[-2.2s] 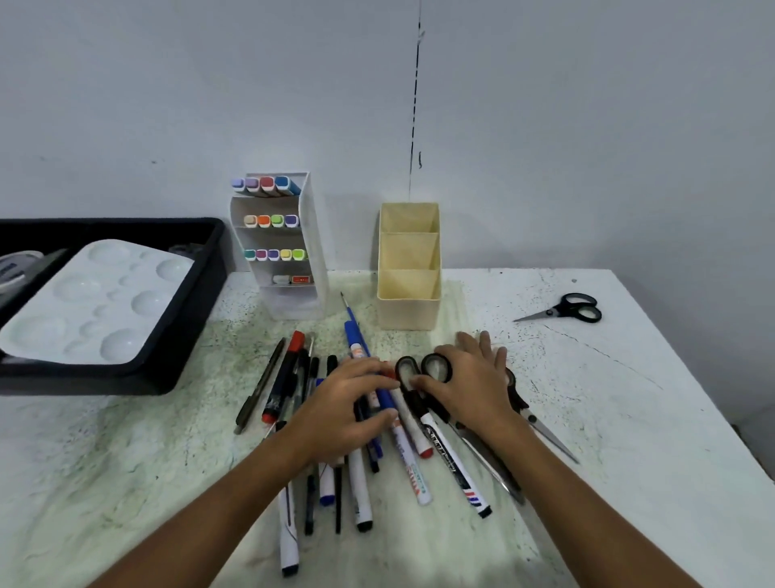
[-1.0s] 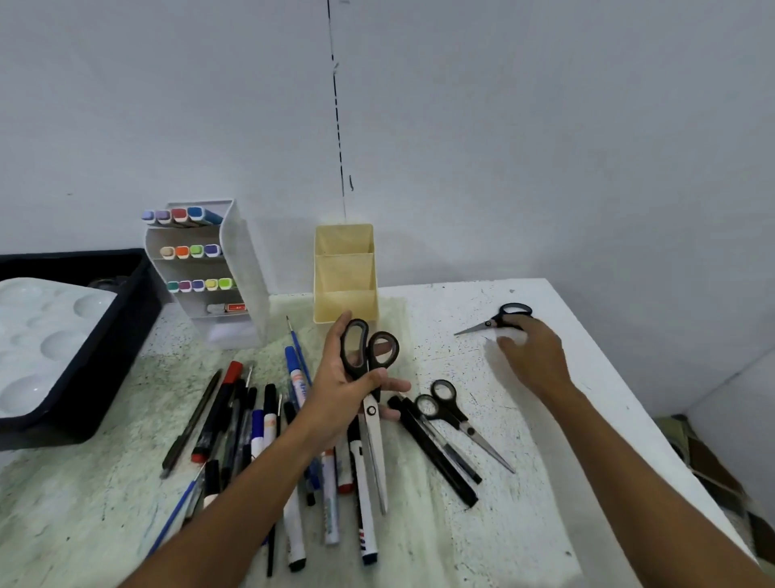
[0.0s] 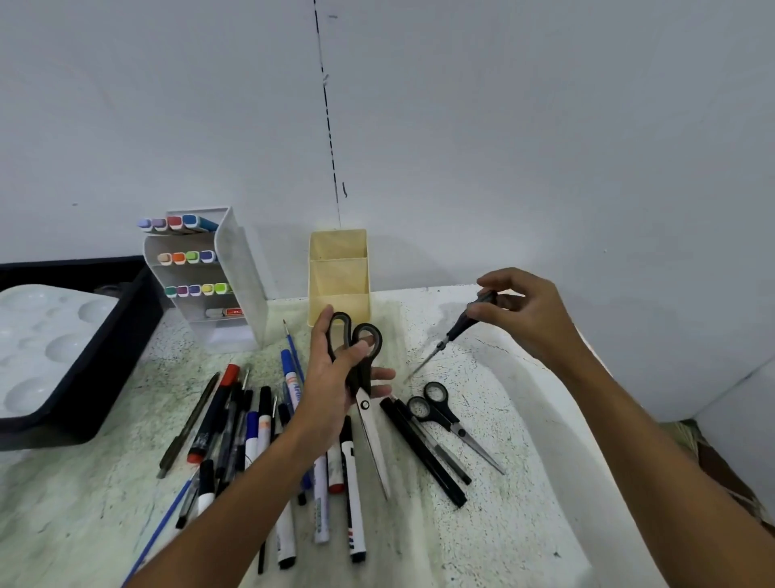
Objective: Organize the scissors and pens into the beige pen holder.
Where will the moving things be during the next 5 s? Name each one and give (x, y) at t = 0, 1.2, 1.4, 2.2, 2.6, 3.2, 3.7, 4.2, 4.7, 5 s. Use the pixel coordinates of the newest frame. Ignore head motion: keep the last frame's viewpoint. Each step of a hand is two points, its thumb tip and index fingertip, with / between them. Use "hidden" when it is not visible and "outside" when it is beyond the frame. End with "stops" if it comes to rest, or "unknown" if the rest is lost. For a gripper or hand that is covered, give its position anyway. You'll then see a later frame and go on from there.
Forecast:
large black-handled scissors: (362, 390) (362, 411) (360, 407) (296, 192) (309, 165) (333, 210) (332, 216) stops
small black-handled scissors: (455, 331) (354, 384) (353, 383) (283, 167) (303, 151) (336, 198) (337, 202) (340, 201) (344, 202) (355, 187)
small black-handled scissors: (453, 424) (449, 421) (446, 418) (358, 202) (361, 200) (361, 232) (358, 240) (351, 241) stops
left hand: (365, 346)/(335, 300) (374, 372)/(340, 320) (367, 367)/(335, 318) (294, 167)/(246, 110) (317, 153)/(278, 109) (344, 210)/(325, 173) (347, 214)/(330, 186) (348, 214)/(328, 190) (357, 219)/(327, 188) (317, 201)/(326, 188)
right hand: (466, 310)/(475, 287) (408, 424)/(428, 402) (414, 418)/(442, 404) (360, 218)/(368, 169) (358, 218)/(370, 174) (361, 245)/(366, 209) (360, 253)/(362, 219) (360, 200)/(364, 191) (351, 202)/(348, 200) (367, 178)/(368, 160)

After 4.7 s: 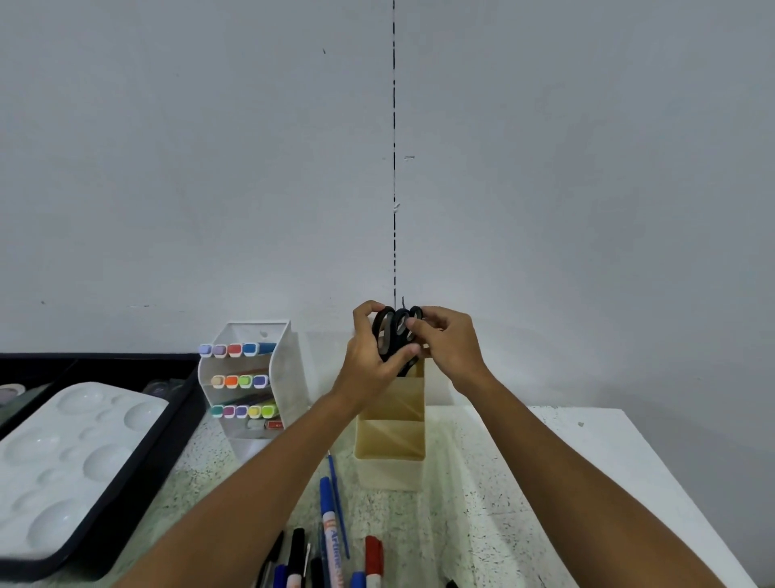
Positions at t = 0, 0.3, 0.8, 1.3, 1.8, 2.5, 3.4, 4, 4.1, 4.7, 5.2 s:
large black-handled scissors: (389, 342) (389, 343) (387, 344) (388, 343) (382, 345) (384, 346) (413, 350) (412, 353) (407, 350) (401, 347) (404, 337)
small black-handled scissors: (406, 327) (418, 312) (409, 337) (413, 350) (406, 352) (402, 357) (414, 372) hidden hidden hidden hidden
beige pen holder: (391, 421) (391, 421) (391, 421) (391, 421) (391, 421) (402, 422) (390, 432) (391, 434) (390, 437) (385, 428) (384, 426)
left hand: (416, 341)/(388, 308) (376, 323)/(387, 309) (378, 321)/(386, 307) (384, 323)/(397, 301) (377, 325)/(390, 302) (382, 330)/(387, 302) (414, 338)/(416, 308) (392, 387)/(406, 354) (388, 415)/(396, 372) (383, 471)/(359, 398) (379, 471)/(354, 401)
right hand: (410, 320)/(406, 317) (429, 298)/(431, 281) (414, 329)/(413, 309) (420, 359)/(413, 336) (384, 359)/(407, 339) (394, 374)/(403, 342) (386, 394)/(425, 357) (387, 449)/(418, 383) (389, 476)/(426, 390) (389, 478)/(416, 405) (377, 343)/(406, 332)

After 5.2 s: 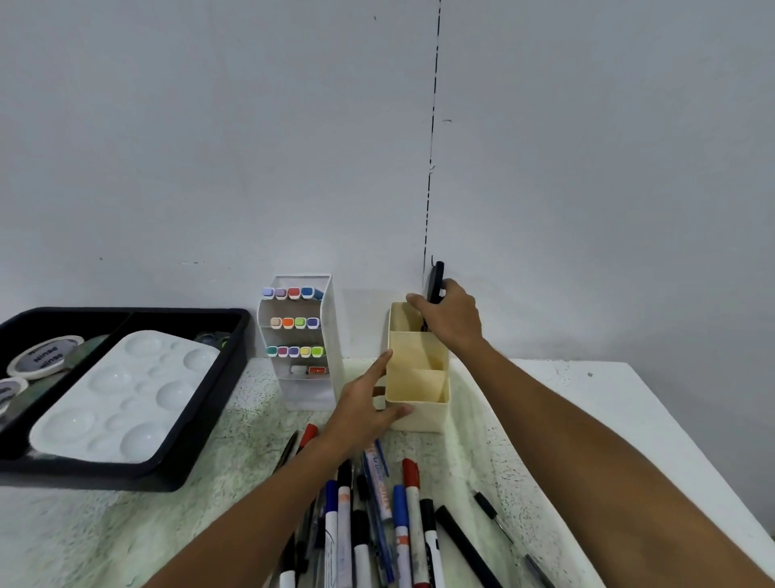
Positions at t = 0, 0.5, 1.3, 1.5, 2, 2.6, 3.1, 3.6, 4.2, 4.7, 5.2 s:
long all-black marker: (467, 548) (467, 548) (467, 548) (480, 583) (483, 540) (482, 550) stops
striped black whiteboard marker: (432, 546) (432, 546) (432, 546) outside hidden hidden (434, 549) stops
white marker with red cap: (415, 524) (415, 524) (415, 524) (415, 524) (422, 449) (422, 456) (425, 482) (425, 482) (425, 482) (425, 482) (389, 452)
blue-capped Artline marker: (402, 539) (402, 539) (402, 539) (402, 539) (416, 503) (417, 471) (415, 475) (417, 487) (401, 505) (398, 502) hidden
blue-capped Artline marker: (378, 476) (378, 476) (378, 476) (378, 476) (378, 476) (371, 486) (374, 457) (381, 454) (373, 472) (365, 462) (350, 462)
thick white marker with black cap: (361, 552) (361, 552) (361, 552) (361, 552) outside outside outside outside outside stops
white marker with dark blue cap: (331, 536) (331, 536) (331, 536) (330, 555) (315, 553) (294, 550) (252, 540) (210, 558) (187, 575) (179, 550) (179, 550)
pinkish-white marker with black cap: (344, 521) (344, 521) (344, 521) (344, 521) (338, 498) (311, 506) (285, 520) (285, 520) (285, 520) (285, 520) (293, 504)
black marker with red cap: (305, 441) (305, 441) (305, 441) (305, 441) (305, 441) (290, 454) (285, 457) (271, 471) (271, 471) (279, 456) (278, 450)
blue ballpoint pen: (380, 533) (380, 533) (380, 533) (380, 533) (380, 533) (380, 533) (340, 487) hidden hidden hidden hidden
left hand: (413, 404)/(388, 348) (415, 405)/(387, 349) (396, 441)/(379, 381) (362, 546)/(344, 477) (372, 538)/(359, 473) (323, 546)/(315, 476) (269, 546)/(274, 462) (238, 568)/(249, 480) (233, 536)/(242, 492) (292, 522)/(303, 469) (313, 521)/(326, 472)
right hand: (410, 295)/(434, 288) (423, 308)/(437, 297) (440, 436)/(454, 384) (402, 574)/(410, 514) (406, 527)/(397, 488) (377, 519)/(368, 499) (352, 509)/(347, 483) (341, 506)/(340, 476) (305, 526)/(302, 481) (327, 498)/(317, 488) (352, 486)/(351, 473)

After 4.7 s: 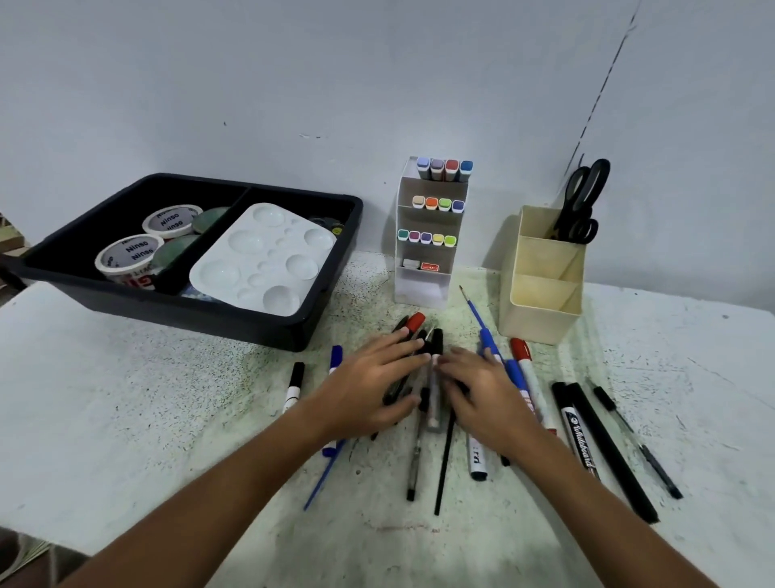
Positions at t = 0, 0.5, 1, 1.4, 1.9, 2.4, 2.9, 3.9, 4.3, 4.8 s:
thin blue paintbrush: (477, 315) (477, 315) (477, 315) (464, 328) (470, 330) (406, 343) (400, 389) (392, 394) (362, 402) (371, 438)
long black paintbrush: (446, 451) (446, 451) (446, 451) (446, 451) (446, 451) (446, 451) (446, 451) (446, 451) (395, 517) (396, 474)
white marker with red cap: (533, 386) (517, 349) hidden hidden hidden (514, 364) stops
blue-capped Artline marker: (523, 394) hidden hidden hidden hidden hidden hidden hidden (511, 406) (511, 406)
blue-capped Artline marker: (492, 353) (475, 351) (495, 403) (487, 403) (487, 403) (469, 364) hidden hidden (487, 389) (487, 389)
left hand: (419, 392)/(426, 350) (438, 395)/(441, 359) (466, 397)/(470, 368) (453, 376)/(456, 356) (458, 341)/(464, 336) (407, 322)/(417, 317) (409, 362)/(419, 361) (400, 364)/(413, 362) (369, 372)/(384, 369) (377, 403)/(393, 410)
right hand: (447, 379)/(432, 371) (472, 374)/(464, 364) (482, 342)/(479, 339) (478, 347)/(484, 354) (487, 350)/(488, 354) (447, 401)/(457, 369) (441, 379)/(444, 326) (439, 377)/(440, 372) (417, 452)/(404, 438) (433, 418)/(426, 416)

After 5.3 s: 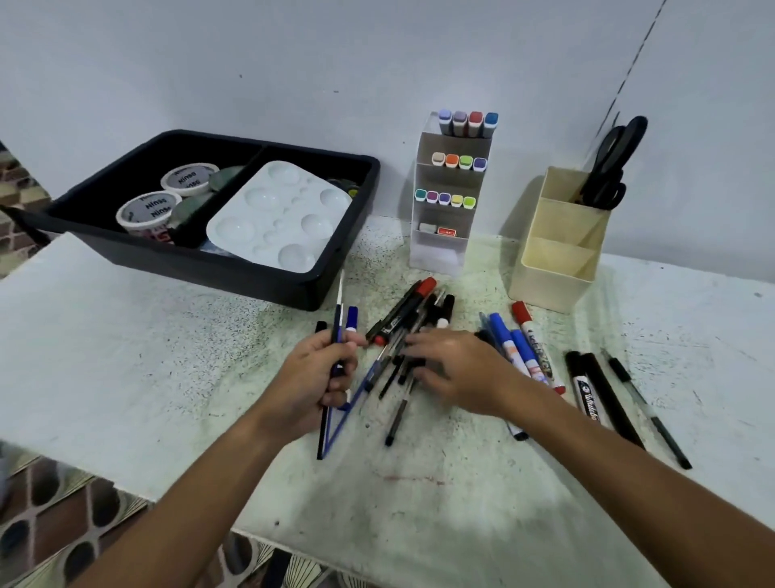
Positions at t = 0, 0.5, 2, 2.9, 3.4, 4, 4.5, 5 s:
thin blue paintbrush: (335, 364) (344, 355) (329, 352) (318, 351) (396, 337) (422, 325) (443, 257) (518, 253)
long black paintbrush: (332, 370) (340, 359) (321, 344) (314, 349) (391, 326) (418, 320) (443, 244) (523, 239)
short black paintbrush: (406, 352) (413, 341) (331, 322) (312, 335) (393, 316) (425, 310) (446, 242) (542, 227)
thin blue paintbrush: (356, 400) (356, 400) (345, 382) (346, 352) (395, 318) (430, 312) (447, 244) (562, 222)
pinkish-white marker with black cap: (441, 321) (440, 354) stops
left hand: (352, 349)/(367, 344) (363, 343)/(375, 340) (351, 319)/(367, 318) (331, 328)/(349, 325) (407, 306)/(429, 311) (440, 311)/(458, 319) (366, 260)/(421, 268) (461, 266)/(494, 281)
right hand: (416, 366)/(401, 349) (451, 289)/(442, 275) (392, 309)/(387, 308) (393, 333)/(388, 336) (430, 269)/(433, 242) (425, 271)/(416, 285) (458, 216)/(446, 213) (532, 218)/(518, 230)

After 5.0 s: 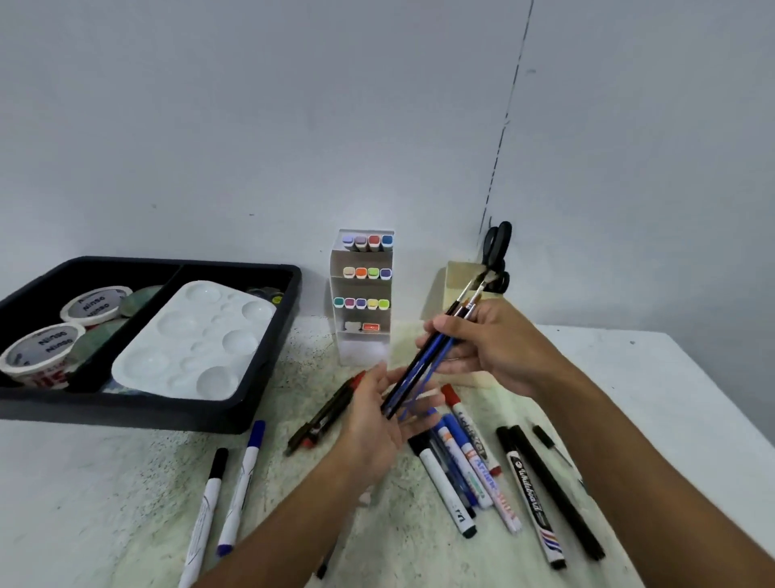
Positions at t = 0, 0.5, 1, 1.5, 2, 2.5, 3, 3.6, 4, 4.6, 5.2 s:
beige pen holder: (470, 303) (470, 303) (470, 303) (470, 303) (477, 324) (482, 327) stops
thin blue paintbrush: (430, 352) (487, 236) (456, 265) (453, 272) stops
long black paintbrush: (429, 343) (486, 231) (455, 263) hidden hidden hidden hidden hidden hidden hidden hidden
short black paintbrush: (434, 346) (491, 235) hidden hidden hidden hidden hidden hidden hidden hidden hidden
thin blue paintbrush: (437, 358) (495, 237) (466, 263) hidden hidden hidden hidden hidden hidden hidden hidden
long all-black marker: (557, 492) (557, 492) (557, 492) (557, 492) (557, 492) (567, 494) (560, 471) (532, 484) (529, 481) (544, 484) (532, 456)
striped black whiteboard marker: (532, 497) (532, 497) (532, 497) (532, 497) (532, 497) (548, 509) (534, 482) (513, 491) stops
blue-capped Artline marker: (482, 474) (482, 474) (482, 474) (482, 474) (482, 474) (482, 474) (482, 491) (468, 494) stops
blue-capped Artline marker: (461, 462) (461, 462) (461, 462) (461, 462) (461, 462) (471, 469) (464, 480) (447, 464) stops
thick white marker with black cap: (442, 485) (442, 485) (442, 485) (442, 485) (442, 485) (457, 505) (455, 526) hidden hidden (412, 470) (412, 470)
left hand: (386, 365)/(419, 373) (462, 385)/(464, 337) (474, 380)/(465, 338) (464, 358)/(451, 313) (465, 348)/(450, 315) (487, 444)/(470, 391) (477, 503)/(464, 437) (493, 519)/(478, 461) (489, 520)/(475, 479) (495, 505)/(485, 472) (489, 479)/(483, 448)
right hand: (435, 320)/(426, 331) (483, 224)/(476, 233) (447, 265)/(446, 271) (495, 291)/(494, 272) (479, 358)/(500, 307) (502, 436)/(511, 391) (523, 448)/(518, 422) (544, 480)/(542, 471) (536, 503)/(541, 489) (555, 505)/(557, 488) (532, 444)/(518, 441)

